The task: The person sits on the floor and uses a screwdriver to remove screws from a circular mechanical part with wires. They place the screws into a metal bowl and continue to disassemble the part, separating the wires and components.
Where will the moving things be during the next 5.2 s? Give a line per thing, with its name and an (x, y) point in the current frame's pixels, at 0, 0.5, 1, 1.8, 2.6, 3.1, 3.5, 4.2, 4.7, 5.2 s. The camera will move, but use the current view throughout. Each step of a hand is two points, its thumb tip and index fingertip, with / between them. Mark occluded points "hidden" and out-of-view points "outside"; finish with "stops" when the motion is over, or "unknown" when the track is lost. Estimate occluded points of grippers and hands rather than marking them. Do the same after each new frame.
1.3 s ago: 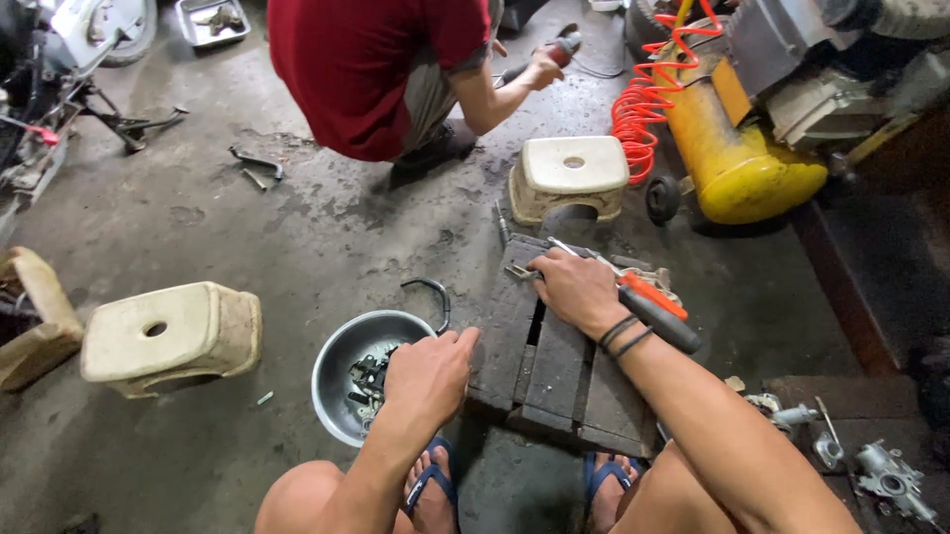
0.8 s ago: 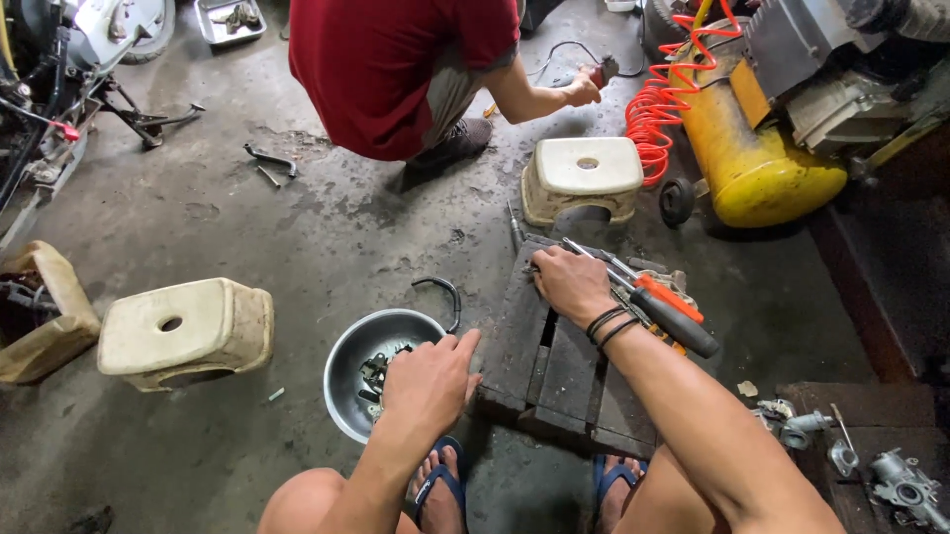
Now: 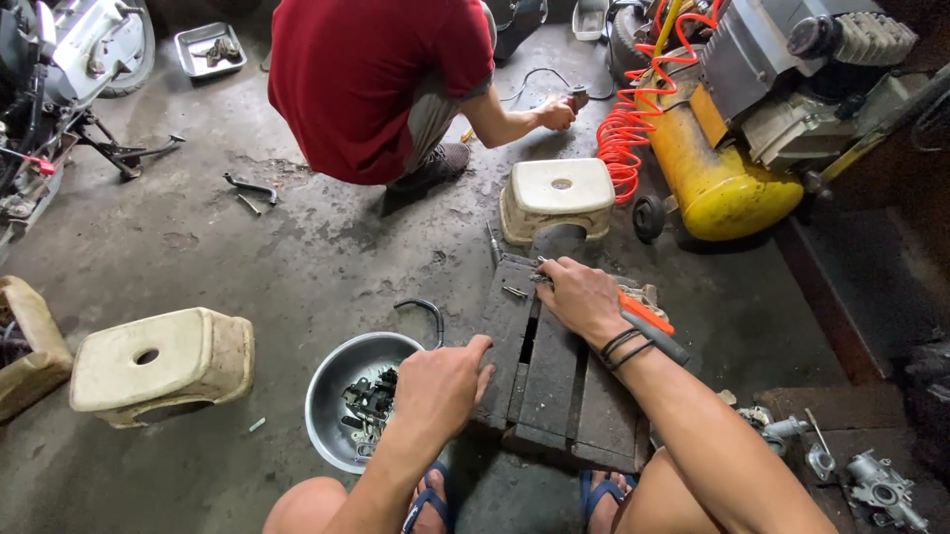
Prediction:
small metal screw: (539, 277) (544, 278) (552, 290) (559, 287) (584, 275) (575, 290) (571, 313) (565, 345) (560, 336) (573, 332)
left hand: (492, 369)/(480, 346) (529, 340)/(497, 331) (527, 331)/(513, 310) (531, 342)/(519, 314) (546, 342)/(534, 311) (547, 334)/(541, 317) (513, 365)/(509, 343) (424, 361)/(421, 342) (417, 370)/(419, 350) (447, 383)/(442, 360)
right hand: (538, 285)/(544, 272) (554, 292)/(543, 275) (561, 295)/(550, 278) (559, 301)/(557, 274) (583, 290)/(584, 262) (582, 307)/(580, 291) (595, 368)/(592, 358) (572, 353)/(578, 343) (570, 347)/(575, 334) (582, 342)/(585, 328)

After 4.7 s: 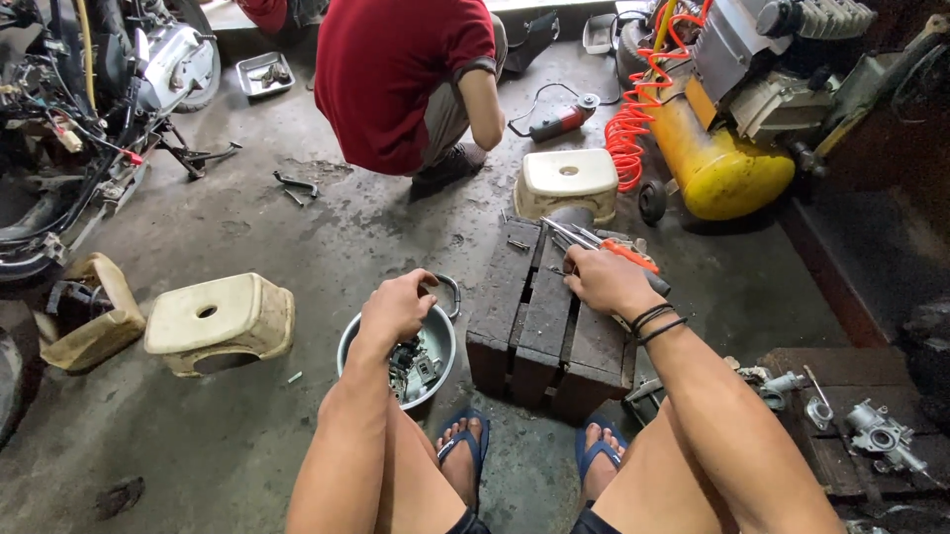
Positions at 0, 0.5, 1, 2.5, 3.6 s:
left hand: (434, 298)/(437, 285) (460, 309)/(456, 296) (472, 309)/(467, 294) (478, 312)/(473, 295) (480, 314)/(475, 297)

